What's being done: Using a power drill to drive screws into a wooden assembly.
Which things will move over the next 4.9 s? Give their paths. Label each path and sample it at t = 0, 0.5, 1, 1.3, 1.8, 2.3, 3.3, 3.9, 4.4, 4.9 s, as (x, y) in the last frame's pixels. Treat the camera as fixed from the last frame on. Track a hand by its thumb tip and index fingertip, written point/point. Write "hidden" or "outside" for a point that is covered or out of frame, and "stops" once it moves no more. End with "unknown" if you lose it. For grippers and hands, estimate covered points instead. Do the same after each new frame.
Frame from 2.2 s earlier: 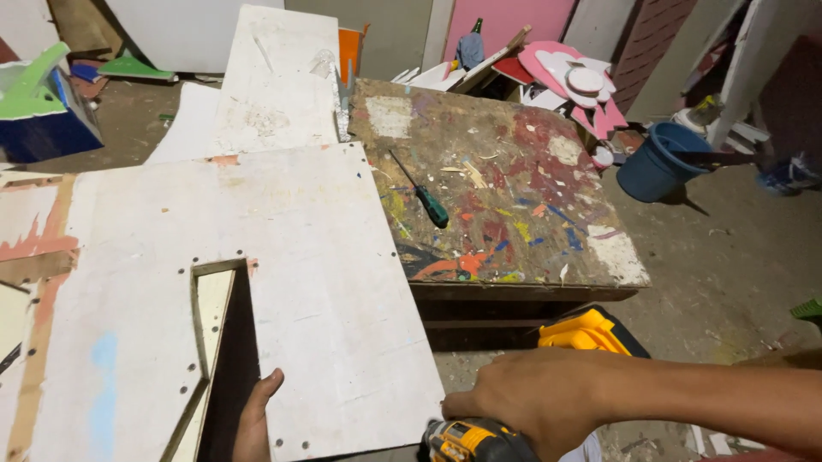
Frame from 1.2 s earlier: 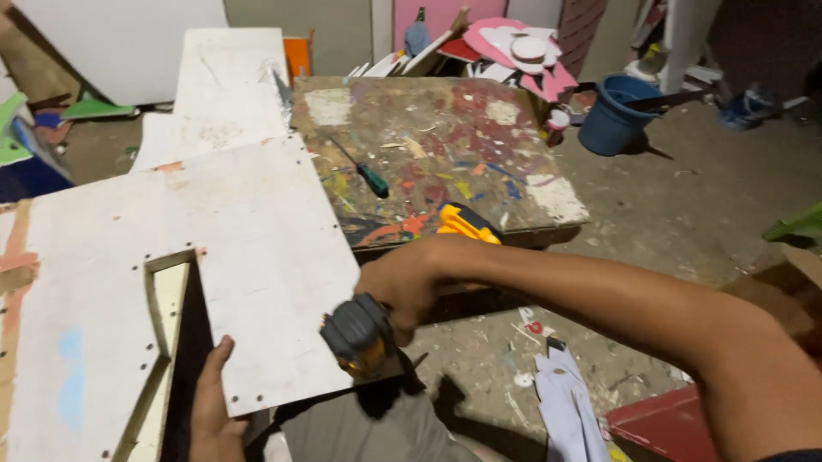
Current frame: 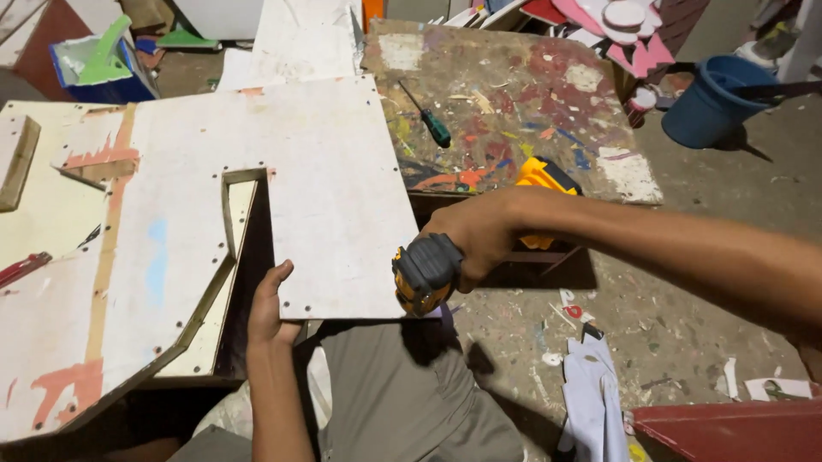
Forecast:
yellow and black cordless drill: (465, 246) (471, 246) (465, 247) (467, 247) (459, 225) (387, 248) (362, 254) (344, 254) (336, 254) (348, 256)
left hand: (288, 261)/(300, 255) (293, 262)/(301, 258) (294, 262)/(300, 263) (293, 262)/(298, 264) (293, 261)/(298, 262) (272, 256)/(295, 254) (274, 263)/(293, 263) stops
right hand: (461, 291)/(442, 273) (464, 292)/(447, 272) (459, 296)/(444, 274) (460, 297)/(446, 275) (447, 273)/(434, 257) (368, 279)/(369, 264) (356, 288)/(352, 270) (310, 289)/(331, 270) (322, 290)/(330, 278) (329, 293)/(346, 277)

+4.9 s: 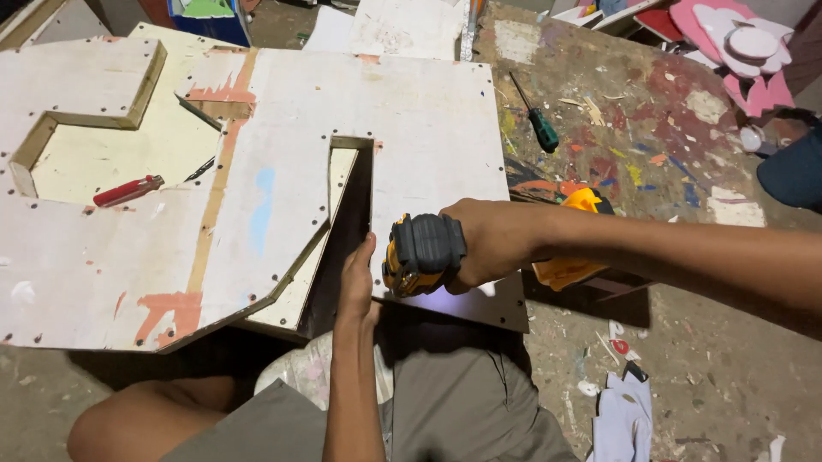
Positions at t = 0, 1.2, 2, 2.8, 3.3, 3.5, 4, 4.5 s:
yellow and black cordless drill: (469, 252) (474, 275) (657, 165) (610, 176) (585, 153) (585, 148) (585, 151) (586, 158)
left hand: (373, 240)/(382, 237) (378, 231)/(382, 231) (383, 248)/(388, 247) (382, 254)/(385, 253) (380, 260)/(385, 255) (380, 261)/(388, 252) (380, 258)/(392, 242) (381, 259)/(393, 245)
right hand: (444, 284)/(460, 272) (447, 302)/(449, 295) (609, 164)/(598, 162) (570, 169)/(561, 175) (548, 162)/(541, 158) (550, 157)/(548, 157) (547, 162)/(545, 152) (546, 164)/(540, 163)

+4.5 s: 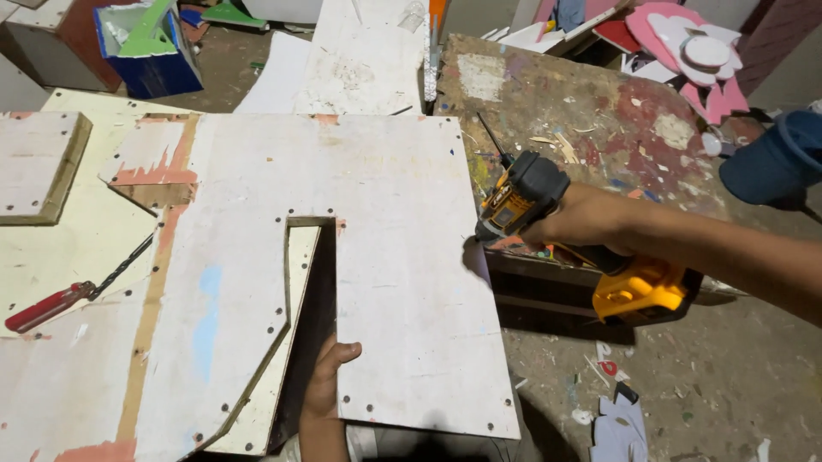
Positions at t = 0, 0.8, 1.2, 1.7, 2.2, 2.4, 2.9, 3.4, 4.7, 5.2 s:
yellow and black cordless drill: (572, 234) (529, 125) (528, 129) (529, 114) (531, 102) (531, 102) (525, 104) (524, 120) (374, 184) (354, 164)
left hand: (357, 345)/(369, 320) (356, 344)/(362, 328) (353, 343)/(361, 341) (353, 347)/(355, 343) (353, 347)/(357, 335) (352, 346)/(356, 326) (353, 348)/(355, 335) (355, 341)/(364, 323) (357, 337)/(365, 325) (356, 335)/(364, 317)
right hand: (528, 240)/(521, 235) (491, 122)/(493, 126) (492, 121)/(494, 126) (499, 128)/(494, 122) (501, 113)/(492, 112) (498, 109)/(495, 114) (493, 117)/(493, 120) (494, 136)/(490, 121) (339, 204)/(334, 194) (338, 192)/(326, 184)

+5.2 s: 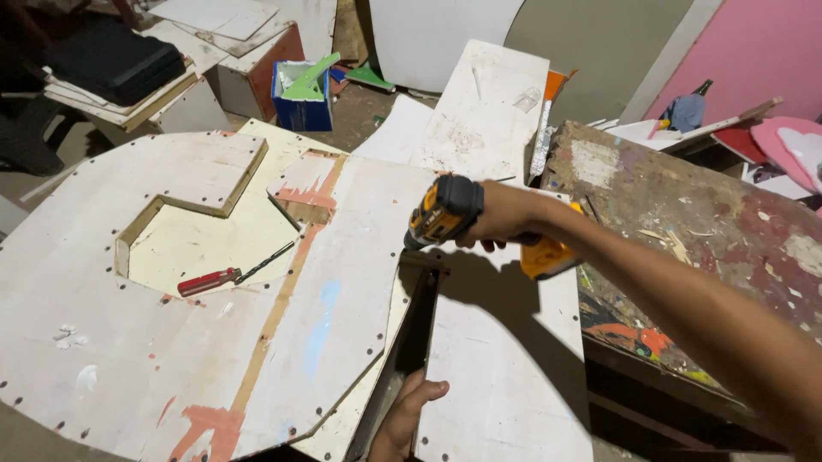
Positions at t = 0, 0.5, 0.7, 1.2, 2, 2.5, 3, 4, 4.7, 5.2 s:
yellow and black cordless drill: (482, 225) (476, 195) (473, 186) (437, 146) (464, 197) (456, 196) (457, 199) (461, 210) (460, 208) (464, 204)
left hand: (442, 382)/(447, 367) (425, 315)/(387, 298) (450, 159)/(429, 130) (403, 153)/(416, 149) (418, 145)/(451, 147) (411, 148)/(444, 147) (411, 148)/(447, 150) stops
right hand: (463, 245)/(451, 236) (470, 223)/(459, 225) (463, 218)/(458, 216) (442, 197)/(428, 175) (446, 225)/(441, 222) (444, 226)/(442, 224) (443, 225)/(441, 225) (434, 232)/(437, 229) (437, 233)/(438, 228) (433, 230)/(434, 218)

